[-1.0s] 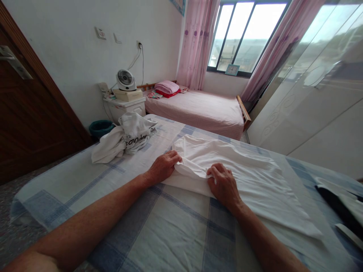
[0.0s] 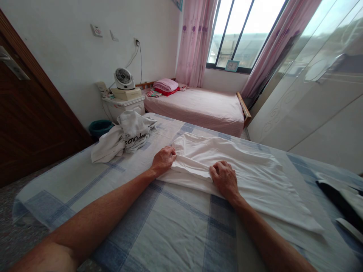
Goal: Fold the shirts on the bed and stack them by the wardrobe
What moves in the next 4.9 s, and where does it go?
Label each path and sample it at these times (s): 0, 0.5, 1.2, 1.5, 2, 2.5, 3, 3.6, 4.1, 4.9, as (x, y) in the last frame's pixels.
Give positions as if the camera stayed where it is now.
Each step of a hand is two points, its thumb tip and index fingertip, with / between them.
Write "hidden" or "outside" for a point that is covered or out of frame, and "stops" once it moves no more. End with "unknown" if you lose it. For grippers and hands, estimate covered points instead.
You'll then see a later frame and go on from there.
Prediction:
white T-shirt with pink print: (235, 173) (234, 172) (223, 174) (222, 174) (220, 174) (226, 171) (226, 178) stops
left hand: (174, 155)/(176, 156) (187, 171)/(184, 157) (185, 137)/(186, 136) (188, 137)/(186, 137) (191, 134)/(190, 132) (191, 130)/(190, 121) (180, 152)/(184, 145) (183, 145)/(190, 134) (195, 154)/(198, 144) (190, 172)/(204, 164)
right hand: (213, 166)/(213, 171) (203, 179)/(209, 164) (273, 157)/(269, 157) (263, 155)/(263, 159) (268, 152)/(264, 152) (286, 154)/(283, 153) (291, 185)/(285, 184) (299, 181)/(290, 177) (230, 159)/(225, 157) (216, 157)/(217, 151)

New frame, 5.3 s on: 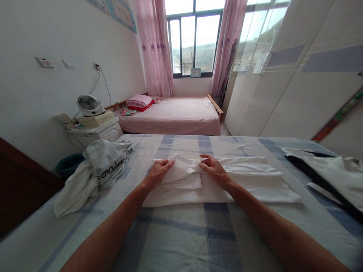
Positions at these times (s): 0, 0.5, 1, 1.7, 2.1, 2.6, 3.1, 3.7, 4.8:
white T-shirt with pink print: (214, 182) (213, 181) (212, 181) (214, 181) (216, 182) (211, 181) (218, 182) (220, 181) (252, 174)
left hand: (174, 162)/(175, 169) (159, 157)/(160, 155) (159, 157)/(160, 158) unknown
right hand: (200, 163)/(199, 157) (210, 159)/(207, 159) (219, 160)/(217, 155) (251, 170)/(250, 161) (219, 169)/(217, 155) (202, 187)/(200, 170) (227, 183)/(223, 172) (227, 182)/(222, 174) (280, 174)/(274, 164)

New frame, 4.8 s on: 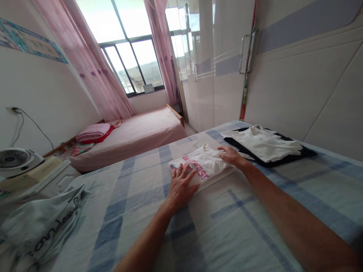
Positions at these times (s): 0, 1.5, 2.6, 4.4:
white T-shirt with pink print: (203, 164) (203, 166) (172, 177) (243, 156)
left hand: (199, 185)/(197, 170) (200, 181)/(197, 167) (172, 171)/(170, 167) (117, 185)/(121, 180)
right hand: (218, 155)/(216, 149) (194, 167)/(190, 161) (177, 216)/(173, 188) unknown

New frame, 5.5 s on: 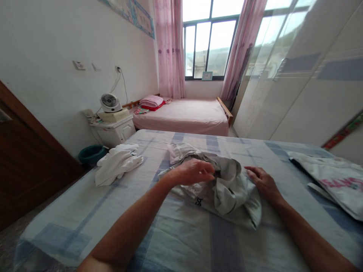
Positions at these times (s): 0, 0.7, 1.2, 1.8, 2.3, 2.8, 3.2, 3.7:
pale green shirt with black lettering and lace sleeves: (214, 181) (209, 182) (228, 169) (219, 204) (209, 203) (212, 199) (216, 173) (210, 175)
left hand: (212, 179)/(214, 176) (198, 174)/(195, 177) (166, 133)/(165, 135) (181, 176)/(183, 178) (176, 174)/(176, 175) (178, 160)/(177, 149) (185, 121)/(184, 119) (185, 154)/(185, 149)
right hand: (248, 171)/(244, 169) (229, 183)/(226, 182) unknown

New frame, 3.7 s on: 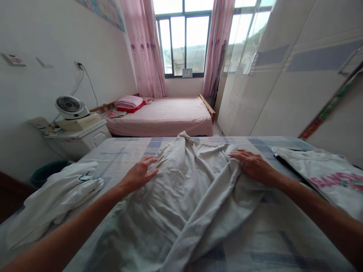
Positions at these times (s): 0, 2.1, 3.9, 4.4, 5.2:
pale green shirt with black lettering and lace sleeves: (190, 198) (202, 192) (206, 215) (201, 211) (203, 187)
left hand: (159, 168)/(159, 160) (173, 143)/(172, 143) (135, 200)/(121, 204) (120, 194)/(122, 188) (165, 173)/(166, 162)
right hand: (244, 164)/(228, 155) (237, 149)/(234, 150) (274, 175)/(274, 168) (265, 170)/(268, 173) (244, 144)/(244, 143)

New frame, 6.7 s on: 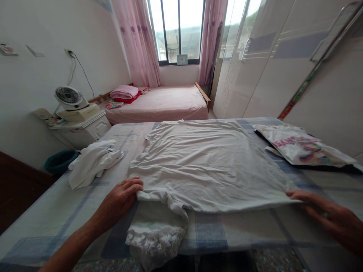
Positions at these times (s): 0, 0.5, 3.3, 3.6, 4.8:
pale green shirt with black lettering and lace sleeves: (201, 166) (204, 144) (203, 160) (203, 160) (205, 156)
right hand: (301, 205)/(290, 198) (262, 134)/(261, 134) unknown

